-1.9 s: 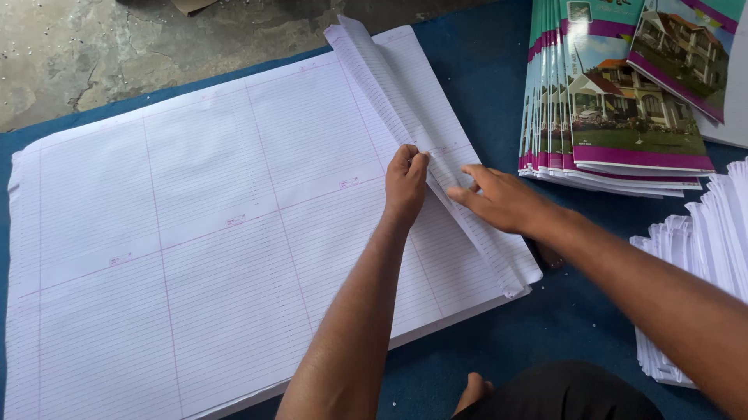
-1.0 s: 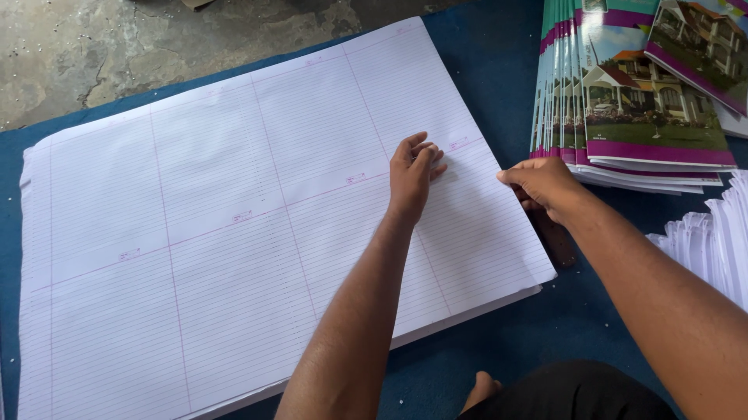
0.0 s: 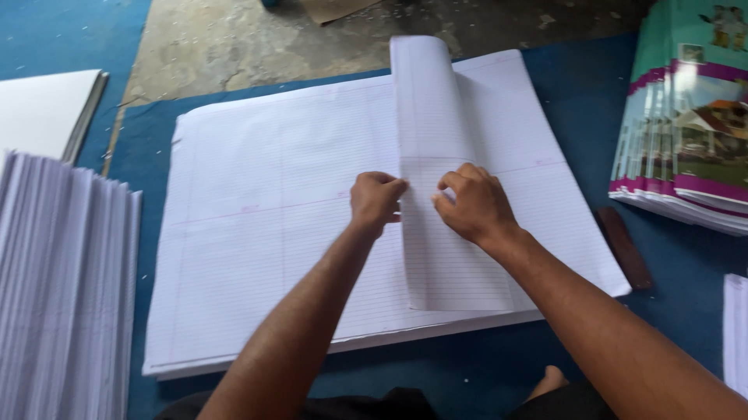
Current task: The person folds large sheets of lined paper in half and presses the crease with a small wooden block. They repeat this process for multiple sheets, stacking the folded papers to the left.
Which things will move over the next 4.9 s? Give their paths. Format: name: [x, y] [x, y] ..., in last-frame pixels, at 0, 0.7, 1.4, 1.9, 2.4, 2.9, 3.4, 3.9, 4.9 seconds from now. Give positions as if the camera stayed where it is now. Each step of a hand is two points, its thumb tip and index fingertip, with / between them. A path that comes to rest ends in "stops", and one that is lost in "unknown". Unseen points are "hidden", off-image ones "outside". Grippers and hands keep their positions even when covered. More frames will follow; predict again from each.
large lined paper sheets: [415, 198] [317, 208] [280, 211] [279, 211] [279, 212] [281, 215] [279, 214] [271, 217] [267, 217]
small dark wooden block: [625, 247] [625, 247] hidden hidden hidden hidden hidden hidden [622, 264]
left hand: [404, 182]/[400, 189] [243, 227]/[238, 231] [183, 235]/[179, 239] [178, 236]/[176, 241] [178, 242]/[153, 234] [174, 244]/[155, 237] [262, 215]/[269, 199] [330, 250]/[317, 195] [325, 253]/[316, 201]
right hand: [435, 200]/[445, 193] [371, 230]/[389, 181] [341, 235]/[360, 184] [340, 230]/[359, 185] [346, 207]/[362, 172] [344, 218]/[360, 177] [341, 217]/[356, 168] [343, 213]/[379, 170] [608, 247]/[627, 240]

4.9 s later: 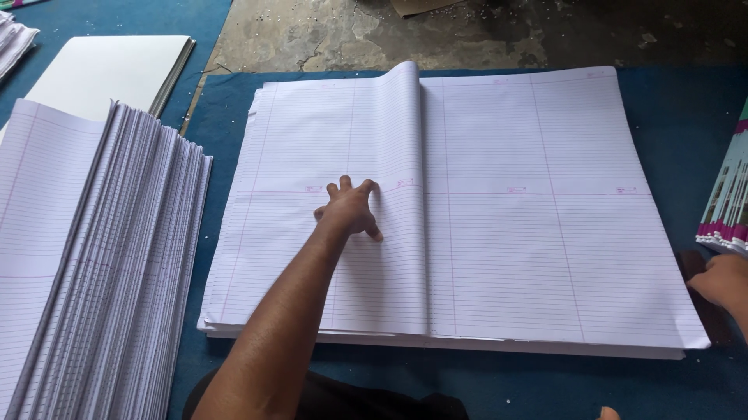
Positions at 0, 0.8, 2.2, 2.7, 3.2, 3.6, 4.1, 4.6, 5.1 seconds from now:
small dark wooden block: [706, 297] [599, 203] [356, 151] [371, 92] [381, 60] [366, 65] [358, 122] [372, 225] [399, 331]
left hand: [381, 241]/[376, 188] [385, 236]/[377, 186] [380, 241]/[380, 184] [381, 243]/[381, 182] [377, 244]/[379, 182] [377, 245]/[378, 183] [378, 243]/[369, 182] [377, 240]/[356, 207] [377, 239]/[356, 212]
right hand: [682, 278]/[706, 273] [620, 202]/[626, 193] [433, 179]/[416, 160] [428, 125]/[420, 105] [429, 92]/[435, 71] [421, 104]/[420, 83] [420, 160]/[406, 144] [423, 232]/[405, 215] [433, 310]/[410, 297]

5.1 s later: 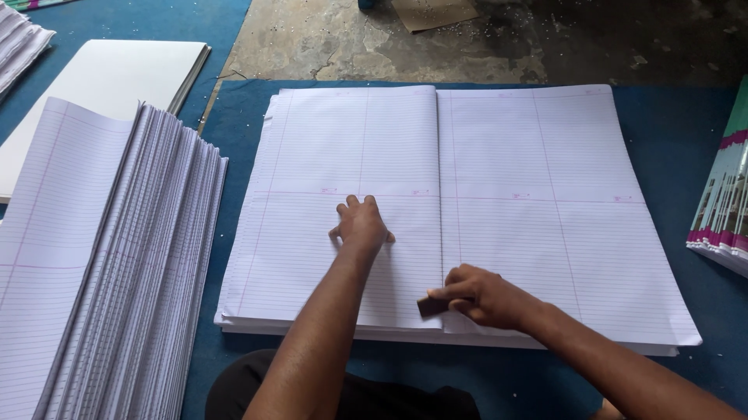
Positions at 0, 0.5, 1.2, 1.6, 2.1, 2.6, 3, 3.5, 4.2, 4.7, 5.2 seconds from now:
large lined paper sheets: [346, 201] [348, 200] [348, 195] [355, 196] [357, 195] [396, 199] [400, 198] [382, 200] [370, 193] stops
small dark wooden block: [456, 301] [463, 298] [539, 230] [544, 236] stops
left hand: [395, 240]/[375, 214] [396, 240]/[374, 213] [377, 230]/[362, 213] [286, 213]/[271, 205] [277, 214]/[258, 207] [313, 220]/[300, 218] [322, 217]/[317, 212] [315, 216]/[317, 213] [330, 212]/[318, 210] [327, 215]/[318, 209] [324, 215]/[317, 209]
right hand: [450, 309]/[428, 296] [460, 302]/[437, 286] [533, 231]/[533, 212] [449, 203]/[470, 186] [431, 187]/[436, 197] [475, 187]/[477, 195] [466, 174]/[466, 178] [420, 209]/[427, 177] [375, 213]/[385, 175] [365, 214]/[376, 178] [362, 216]/[375, 183]

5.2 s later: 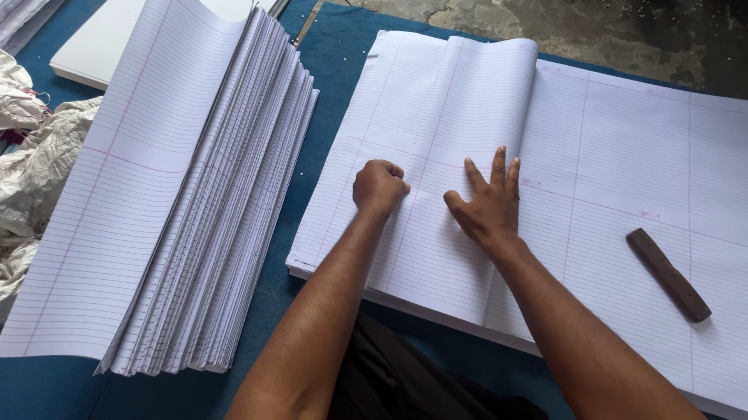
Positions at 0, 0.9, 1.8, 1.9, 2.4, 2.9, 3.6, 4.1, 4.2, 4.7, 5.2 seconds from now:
small dark wooden block: [669, 275] [669, 275] [684, 276] [677, 266] [555, 201] [534, 216] [553, 118] [560, 75] [560, 72] [558, 83] [555, 148]
left hand: [408, 186]/[400, 177] [428, 183]/[427, 182] [441, 208]/[471, 163] [441, 208]/[471, 165] [452, 221]/[472, 165] [452, 226]/[472, 167] [452, 227]/[472, 168] [451, 226]/[472, 168] [450, 225]/[472, 167] [450, 229]/[471, 169] [455, 228]/[458, 165]
right hand: [450, 198]/[470, 164] [543, 190]/[555, 169] [644, 271]/[652, 252] [637, 262]/[644, 249] [525, 208]/[513, 182] [503, 229]/[492, 205] [524, 137]/[521, 116] [537, 93]/[543, 73] [540, 86]/[548, 67] [533, 102]/[534, 82] [525, 165]/[517, 144]

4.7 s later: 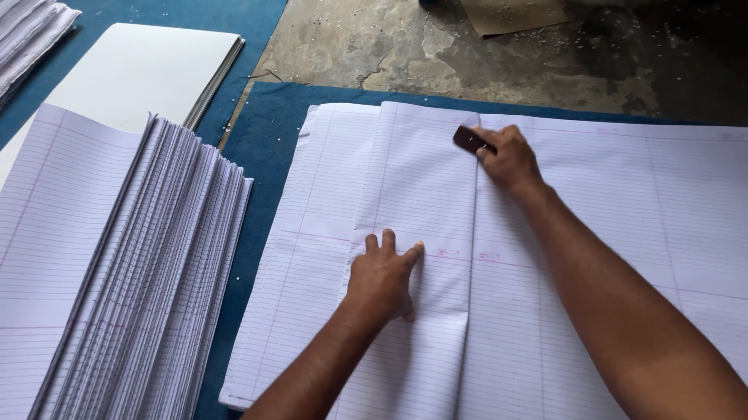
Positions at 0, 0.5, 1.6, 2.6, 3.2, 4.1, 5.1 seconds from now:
large lined paper sheets: [415, 251] [414, 254] [412, 252] [403, 253] [400, 260] [391, 254] [516, 259]
small dark wooden block: [489, 149] [487, 233] outside [575, 367] outside hidden outside
left hand: [407, 321]/[420, 244] [412, 318]/[406, 241] [408, 306]/[383, 271] [409, 297]/[411, 292] [465, 331]/[415, 281] [431, 290]/[422, 266] [506, 256]/[500, 225]
right hand: [478, 151]/[476, 129] [480, 228]/[466, 206] [472, 396]/[445, 373] [550, 347]/[538, 319] outside outside [601, 314]/[546, 323]

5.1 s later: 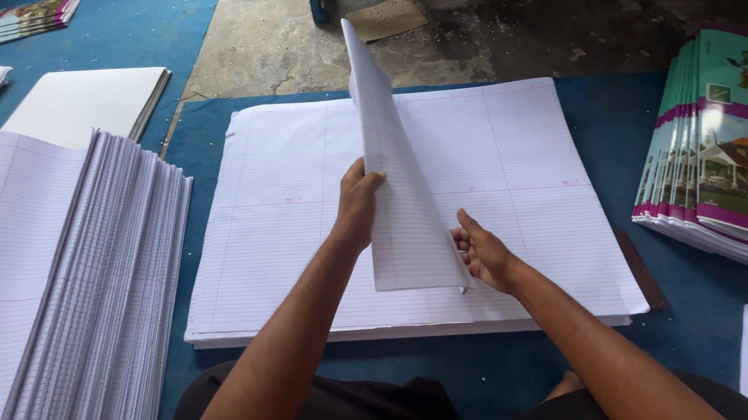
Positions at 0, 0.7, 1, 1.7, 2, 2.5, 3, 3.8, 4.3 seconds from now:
large lined paper sheets: [400, 187] [343, 218] [336, 208] [235, 180] [130, 208] [1, 290] [6, 311] [39, 311] [43, 292]
left hand: [382, 176]/[382, 163] [316, 234]/[312, 230] [310, 235]/[292, 220] [192, 206]/[182, 181] [81, 234]/[73, 213] outside outside [2, 353]/outside [17, 274]/outside
right hand: [460, 213]/[441, 239] [380, 251]/[386, 251] [366, 252]/[379, 232] [254, 245]/[270, 227] [140, 286]/[169, 259] outside/[33, 334] outside/[62, 338] outside/[85, 336] [94, 356]/[132, 289]

